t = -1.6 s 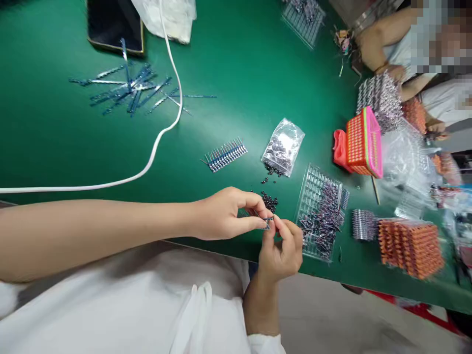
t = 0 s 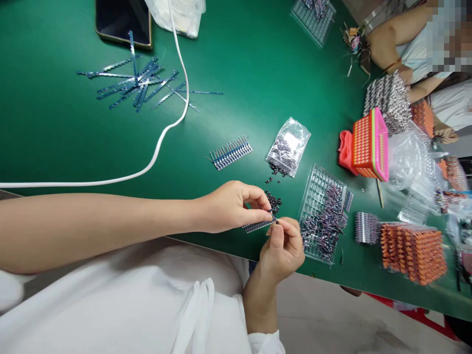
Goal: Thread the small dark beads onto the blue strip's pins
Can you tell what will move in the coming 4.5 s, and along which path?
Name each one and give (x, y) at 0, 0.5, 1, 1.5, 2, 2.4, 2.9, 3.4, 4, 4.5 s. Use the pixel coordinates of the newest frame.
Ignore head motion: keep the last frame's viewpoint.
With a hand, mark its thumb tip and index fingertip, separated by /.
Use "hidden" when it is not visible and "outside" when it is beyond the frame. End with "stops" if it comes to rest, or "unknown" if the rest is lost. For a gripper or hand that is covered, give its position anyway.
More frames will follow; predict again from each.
blue strip of pins: (257, 225) (257, 225) (256, 225) (254, 227) (249, 231) stops
left hand: (272, 219)/(268, 218) (272, 219)/(267, 220) (269, 218)/(266, 219) (270, 219)/(265, 220) (270, 219)/(264, 219) (269, 220)/(262, 221) stops

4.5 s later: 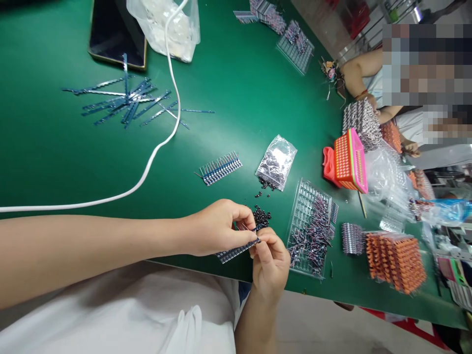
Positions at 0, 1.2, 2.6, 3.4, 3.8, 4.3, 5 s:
blue strip of pins: (236, 251) (235, 255) (238, 247) (245, 256) (247, 250) (245, 228) (245, 227)
single blue metal pin: hidden hidden hidden (258, 249) (267, 248) (310, 232) hidden
left hand: (257, 236)/(249, 240) (254, 245)/(248, 252) (254, 236)/(250, 238) (255, 250)/(247, 255) (259, 244)/(252, 248) (261, 220)/(253, 222) (259, 219)/(252, 221)
right hand: (260, 241)/(256, 243) (255, 247)/(254, 247) (258, 239)/(257, 238) (262, 257)/(259, 256) (277, 256)/(275, 256) (315, 236)/(313, 233) (267, 237)/(263, 234)

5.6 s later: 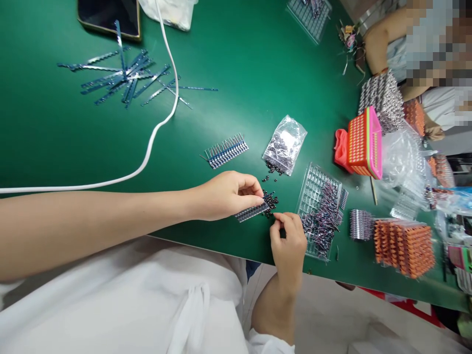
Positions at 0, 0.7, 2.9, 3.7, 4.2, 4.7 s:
right hand: (280, 221)/(273, 215) (275, 219)/(272, 221) (277, 221)/(271, 220) (280, 231)/(277, 223) (275, 231)/(273, 218) (276, 221)/(272, 219)

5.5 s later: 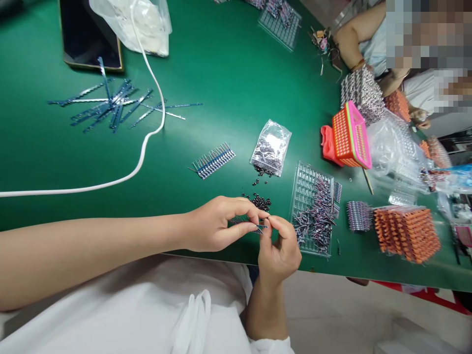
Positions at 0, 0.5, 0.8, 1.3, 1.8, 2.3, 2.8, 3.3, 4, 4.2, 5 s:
blue strip of pins: (254, 226) (252, 226) (250, 226) (249, 226) (248, 224) (251, 223) (248, 225) (248, 225) (242, 230) (240, 231) (238, 234)
left hand: (255, 227)/(257, 230) (253, 229)/(260, 234) (252, 228)/(257, 236) (253, 229)/(256, 235) (252, 227)/(256, 232) (257, 216)/(255, 219) (259, 216)/(254, 217) (258, 216)/(254, 217) (257, 218)/(255, 216) (256, 218)/(253, 217) (253, 219)/(248, 222)
right hand: (266, 224)/(269, 221) (269, 224)/(270, 222) (268, 223)/(271, 223) (269, 223)/(272, 222) (266, 221)/(269, 217) (265, 225)/(266, 222) (266, 223)/(264, 223) (265, 223)/(264, 223) (263, 222)/(262, 223) stops

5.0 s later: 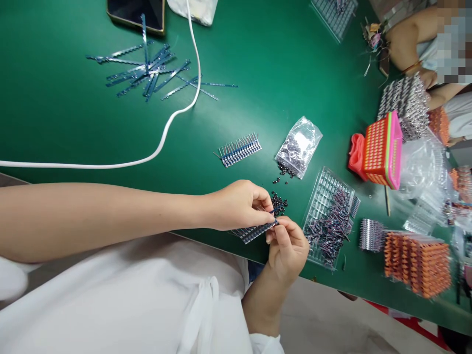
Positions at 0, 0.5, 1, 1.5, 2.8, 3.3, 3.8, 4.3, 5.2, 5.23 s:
blue strip of pins: (255, 232) (255, 231) (255, 233) (253, 238) (252, 238) (256, 232) (260, 235) (263, 227) (262, 220) (262, 220)
single blue metal pin: hidden hidden hidden hidden (271, 221) (273, 214) (277, 224) (312, 234) hidden hidden
small dark bead: (277, 223) (276, 224) (274, 227) (273, 232) hidden hidden hidden hidden hidden hidden
left hand: (273, 220)/(267, 222) (273, 222)/(267, 224) (271, 225)/(265, 227) (270, 230)/(264, 231) (265, 229)/(260, 236) (272, 222)/(270, 218) (274, 229)/(267, 235) (280, 221)/(267, 224) (278, 214)/(266, 215) (278, 213)/(267, 215)
right hand: (278, 225)/(275, 224) (277, 225)/(274, 226) (276, 228)/(271, 228) (274, 231)/(271, 230) (268, 233)/(269, 231) (275, 224)/(273, 223) (280, 231)/(275, 229) (319, 243)/(316, 240) (289, 229)/(286, 221) (287, 227)/(284, 219)

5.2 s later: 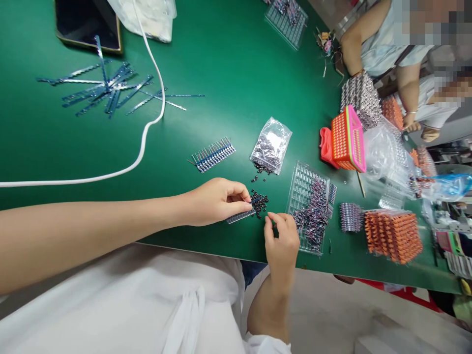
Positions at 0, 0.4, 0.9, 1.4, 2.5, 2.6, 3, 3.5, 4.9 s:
blue strip of pins: (241, 216) (241, 217) (248, 227) (253, 223) (247, 226) (249, 220) (248, 224) (247, 225) (241, 228)
small dark bead: hidden hidden (267, 216) hidden (263, 216) (264, 219) (263, 221) (263, 221) (259, 221)
left hand: (255, 207)/(246, 211) (254, 209)/(246, 213) (256, 223)/(253, 223) (255, 225)/(255, 227) (258, 219)/(255, 220) (258, 214)/(255, 216) (257, 218)/(254, 219) (257, 218)/(254, 220) (253, 220)/(249, 222)
right hand: (270, 221)/(266, 214) (267, 215)/(264, 211) (268, 218)/(267, 221) (267, 215)/(266, 219) (263, 221)/(265, 218) (264, 223)/(263, 223) (264, 223)/(264, 224) (264, 223)/(264, 224) (259, 223)/(259, 223)

